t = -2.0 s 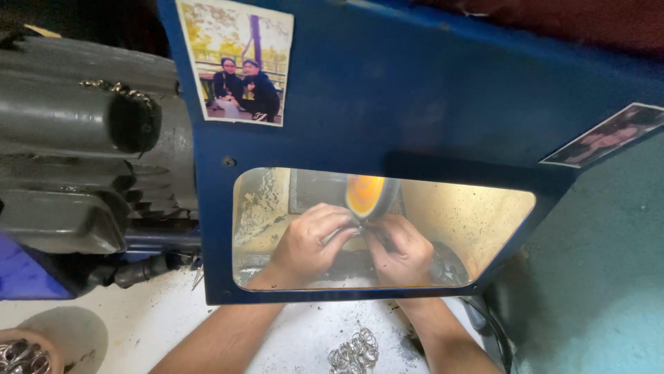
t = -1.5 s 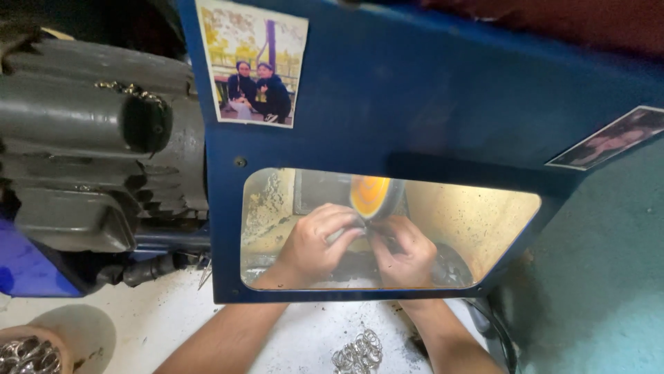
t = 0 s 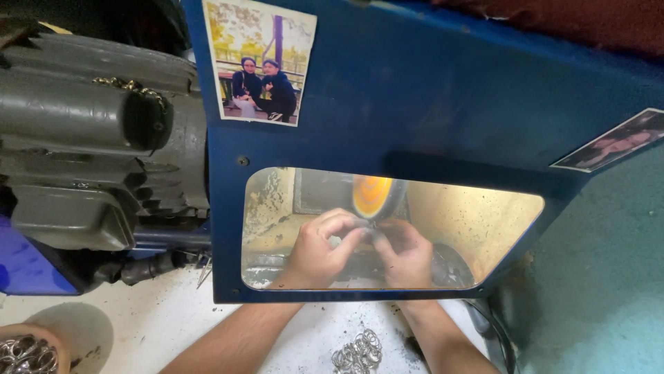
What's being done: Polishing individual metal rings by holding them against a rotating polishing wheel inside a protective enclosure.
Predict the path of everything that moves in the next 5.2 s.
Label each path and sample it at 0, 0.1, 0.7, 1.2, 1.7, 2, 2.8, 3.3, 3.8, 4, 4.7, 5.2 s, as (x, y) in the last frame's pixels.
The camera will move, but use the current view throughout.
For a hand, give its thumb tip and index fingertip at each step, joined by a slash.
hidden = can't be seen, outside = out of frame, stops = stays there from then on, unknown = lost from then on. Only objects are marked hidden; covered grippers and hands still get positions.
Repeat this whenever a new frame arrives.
left hand: (367, 227)/(363, 233) (362, 224)/(361, 231) (363, 241)/(362, 236) (362, 227)/(359, 227) (362, 224)/(362, 224) (363, 231)/(359, 229) (362, 231)/(365, 230) (358, 227)/(362, 222) (365, 229)/(366, 227) (374, 241)/(369, 234) (364, 235)/(362, 224) (369, 231)/(367, 227)
right hand: (371, 233)/(378, 224) (365, 229)/(369, 223) (370, 248)/(371, 235) (363, 226)/(358, 230) (365, 223)/(367, 225) (373, 238)/(372, 228) (364, 246)/(370, 240) (363, 241)/(365, 233) (372, 234)/(376, 229) (371, 246)/(376, 239) (367, 242)/(371, 238) (367, 233)/(372, 223)

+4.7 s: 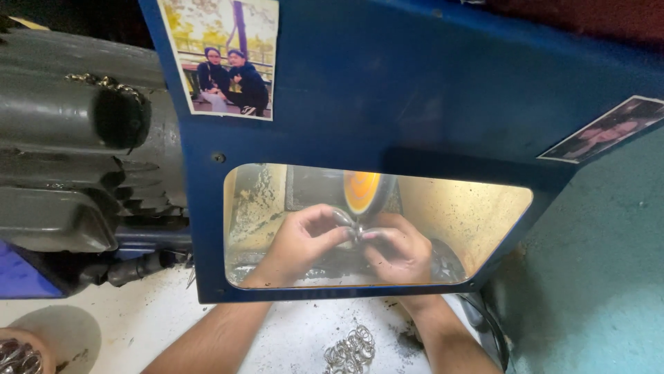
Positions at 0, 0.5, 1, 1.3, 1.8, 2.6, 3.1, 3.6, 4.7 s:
small bunch of silver rings: hidden hidden hidden hidden hidden hidden (340, 341) (333, 339) (348, 229)
left hand: (354, 232)/(352, 221) (359, 228)/(356, 223) (353, 230)/(351, 231) (355, 223)/(354, 224) (351, 229)/(352, 222) (341, 217)/(341, 219) (340, 218)/(339, 224) (342, 222)/(340, 228) (351, 235)/(349, 223)
right hand: (357, 239)/(361, 235) (358, 230)/(363, 219) (358, 238)/(357, 222) (355, 233)/(357, 216) (360, 236)/(359, 223) (342, 288)/(343, 287) (356, 370)/(325, 336) (330, 350)/(317, 351) (354, 238)/(355, 220)

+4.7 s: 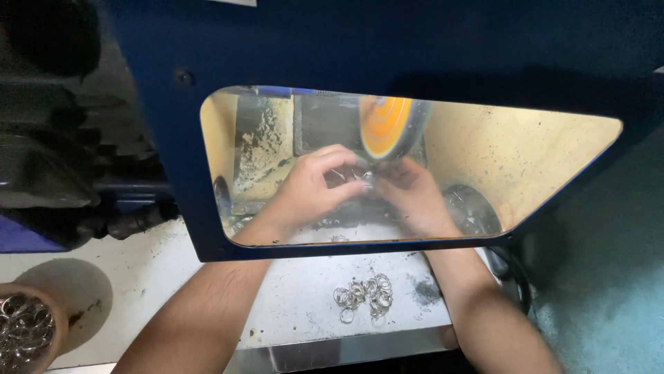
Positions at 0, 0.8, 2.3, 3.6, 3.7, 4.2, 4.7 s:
small bunch of silver rings: (365, 177) (371, 167) (367, 158) (368, 161) (370, 161) (361, 169) (343, 152)
left hand: (369, 184)/(367, 170) (372, 167)/(366, 165) (369, 158)/(373, 160) (372, 165)/(370, 160) (373, 166)/(371, 162) (364, 183)/(363, 166) (351, 167)/(345, 146)
right hand: (371, 187)/(373, 166) (371, 166)/(366, 160) (368, 163)/(369, 161) (372, 167)/(389, 149) (373, 166)/(390, 150) (368, 184)/(385, 153) (360, 186)/(362, 159)

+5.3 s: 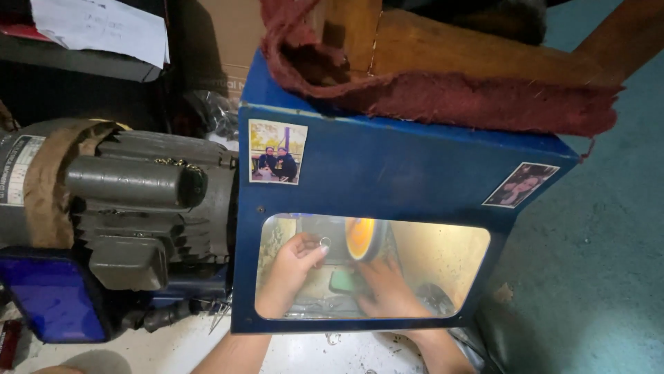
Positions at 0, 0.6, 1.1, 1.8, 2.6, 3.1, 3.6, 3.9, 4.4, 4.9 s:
small bunch of silver rings: (324, 243) (324, 250) (329, 251) (344, 263) (348, 259) (356, 269) (351, 262) (356, 271) (352, 261) (351, 260)
left hand: (324, 248)/(323, 238) (328, 258)/(323, 251) (332, 258)/(330, 248) (347, 267)/(344, 256) (356, 264)/(356, 260) (360, 269)/(359, 267) (354, 267)/(354, 265) (358, 275)/(355, 275) (356, 263)/(358, 263) (354, 262)/(358, 268)
right hand: (358, 297)/(345, 266) (348, 280)/(342, 263) (350, 272)/(349, 259) (351, 283)/(350, 269) (353, 263)/(346, 261) (361, 269)/(353, 269) (352, 263)/(348, 266) (362, 279)/(356, 269) (353, 264)/(355, 270) (352, 272)/(350, 264)

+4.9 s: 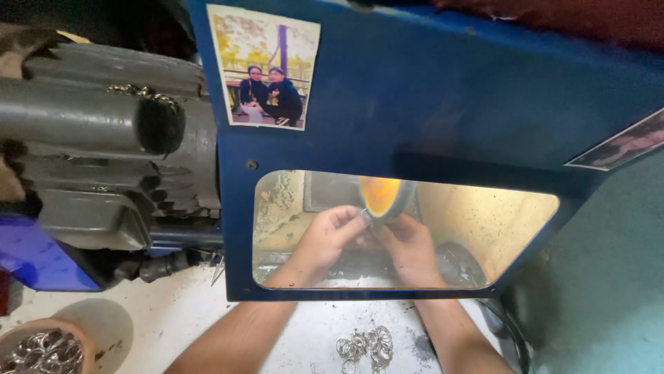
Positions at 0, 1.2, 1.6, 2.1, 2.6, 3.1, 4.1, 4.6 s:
small bunch of silver rings: (366, 214) (370, 229) (366, 216) (368, 224) (372, 234) (371, 239) (366, 218) (367, 225)
left hand: (371, 218)/(374, 224) (374, 231)/(374, 232) (370, 222)/(371, 225) (371, 228)/(367, 228) (373, 244)/(369, 244) (372, 238)/(365, 250) (372, 223)/(372, 224) (365, 226)/(368, 228)
right hand: (367, 227)/(365, 217) (372, 237)/(368, 231) (364, 222)/(358, 218) (366, 224)/(370, 228) (375, 234)/(368, 232) (375, 243)/(377, 237) (366, 226)/(358, 221) (366, 231)/(370, 224)

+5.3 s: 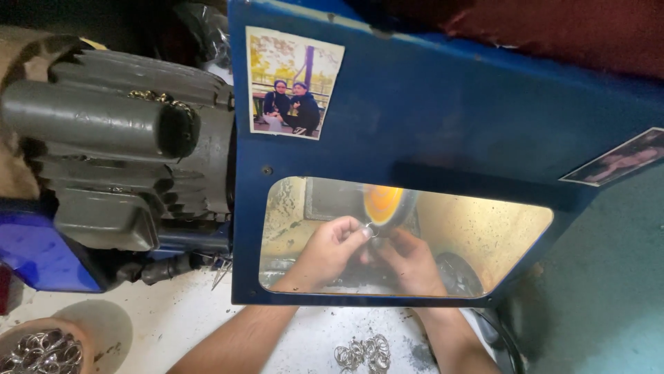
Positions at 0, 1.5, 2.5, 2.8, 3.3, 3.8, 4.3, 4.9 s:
small bunch of silver rings: (369, 229) (376, 242) (374, 235) (374, 240) (370, 231) (372, 238) stops
left hand: (369, 232)/(374, 241) (374, 249)/(380, 239) (373, 243)/(369, 240) (377, 249)/(372, 241) (372, 233)/(368, 230) (374, 243)/(369, 237) (374, 234)/(373, 232) (378, 240)/(380, 236)
right hand: (365, 244)/(366, 242) (379, 241)/(367, 245) (377, 235)/(364, 230) (372, 243)/(370, 250) (372, 227)/(366, 230) (381, 245)/(380, 243) (378, 243)/(371, 234) (374, 239)/(371, 237)

